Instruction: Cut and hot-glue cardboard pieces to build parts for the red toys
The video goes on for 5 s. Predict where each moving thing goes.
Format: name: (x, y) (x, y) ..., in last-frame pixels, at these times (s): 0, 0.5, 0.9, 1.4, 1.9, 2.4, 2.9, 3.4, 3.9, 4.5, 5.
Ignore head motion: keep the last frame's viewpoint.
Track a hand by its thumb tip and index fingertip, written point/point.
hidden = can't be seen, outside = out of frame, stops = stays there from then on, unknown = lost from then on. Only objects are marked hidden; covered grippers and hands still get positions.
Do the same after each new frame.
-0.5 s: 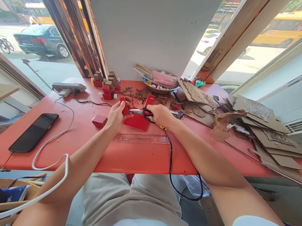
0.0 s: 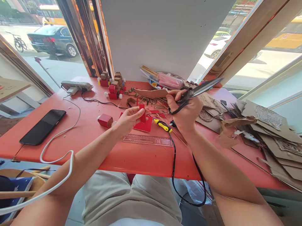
black-handled scissors: (191, 94) (161, 103) (160, 100) (154, 104) (170, 96) (168, 96) (166, 98) (163, 100) (163, 101) (159, 103) (155, 103)
small red cardboard piece: (142, 112) (135, 104) (133, 103) (138, 104) (152, 98) (151, 99) (149, 100) (147, 102) (146, 102) (147, 104) (146, 107)
wide red-and-brown cardboard strip: (151, 94) (135, 89) (134, 93) (131, 94) (141, 84) (138, 85) (134, 86) (131, 87) (133, 88) (138, 89) (146, 89)
red toy block with white caps: (105, 121) (105, 121) (105, 121) (105, 121) (103, 118) (102, 116) (104, 111) stops
left hand: (150, 109)/(144, 112) (141, 99)/(138, 106) (140, 99)/(138, 103) (146, 107)/(143, 107) (132, 109)/(133, 101) (105, 120)/(108, 112) (103, 118)/(108, 105) (99, 116)/(104, 104) (105, 100)/(104, 96) (149, 106)/(152, 105) (147, 111)/(148, 106)
right hand: (163, 95)/(171, 101) (139, 111)/(153, 113) (139, 112)/(153, 112) (134, 115)/(151, 115) (143, 106)/(161, 107) (142, 108)/(159, 107) (141, 110)/(159, 108) (139, 111)/(157, 110) (138, 111)/(156, 110) (139, 115)/(153, 113) (137, 114)/(150, 114)

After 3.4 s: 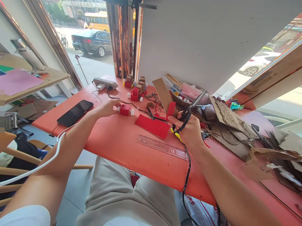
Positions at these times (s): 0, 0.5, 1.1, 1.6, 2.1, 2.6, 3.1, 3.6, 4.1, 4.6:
black-handled scissors: (189, 110) (189, 112) (184, 113) (179, 113) (180, 111) (184, 110) (179, 111) (178, 111) (175, 112) (173, 112)
small red cardboard piece: (170, 109) (170, 109) (170, 111) (168, 114) (167, 116) (166, 116) (164, 114) (167, 114) (166, 115) (165, 116)
wide red-and-brown cardboard strip: (163, 94) (162, 95) (163, 95) (169, 96) (163, 100) (170, 105) (169, 101) (171, 100) (174, 97) (177, 98)
left hand: (119, 112)/(125, 103) (130, 99)/(129, 96) (174, 114)/(174, 114) (170, 118)/(170, 114) (167, 114)/(166, 111) (166, 113)/(164, 118) (166, 115)/(165, 117) (173, 123)/(170, 120) (171, 125)/(171, 120) (169, 125)/(169, 123)
right hand: (162, 116)/(179, 119) (162, 117)/(178, 119) (162, 120)/(174, 121) (159, 118)/(170, 122) (163, 120)/(172, 121) (165, 118)/(173, 119) (165, 118)/(170, 118) (163, 118)/(170, 120) (165, 119)/(174, 122) (165, 118)/(176, 122)

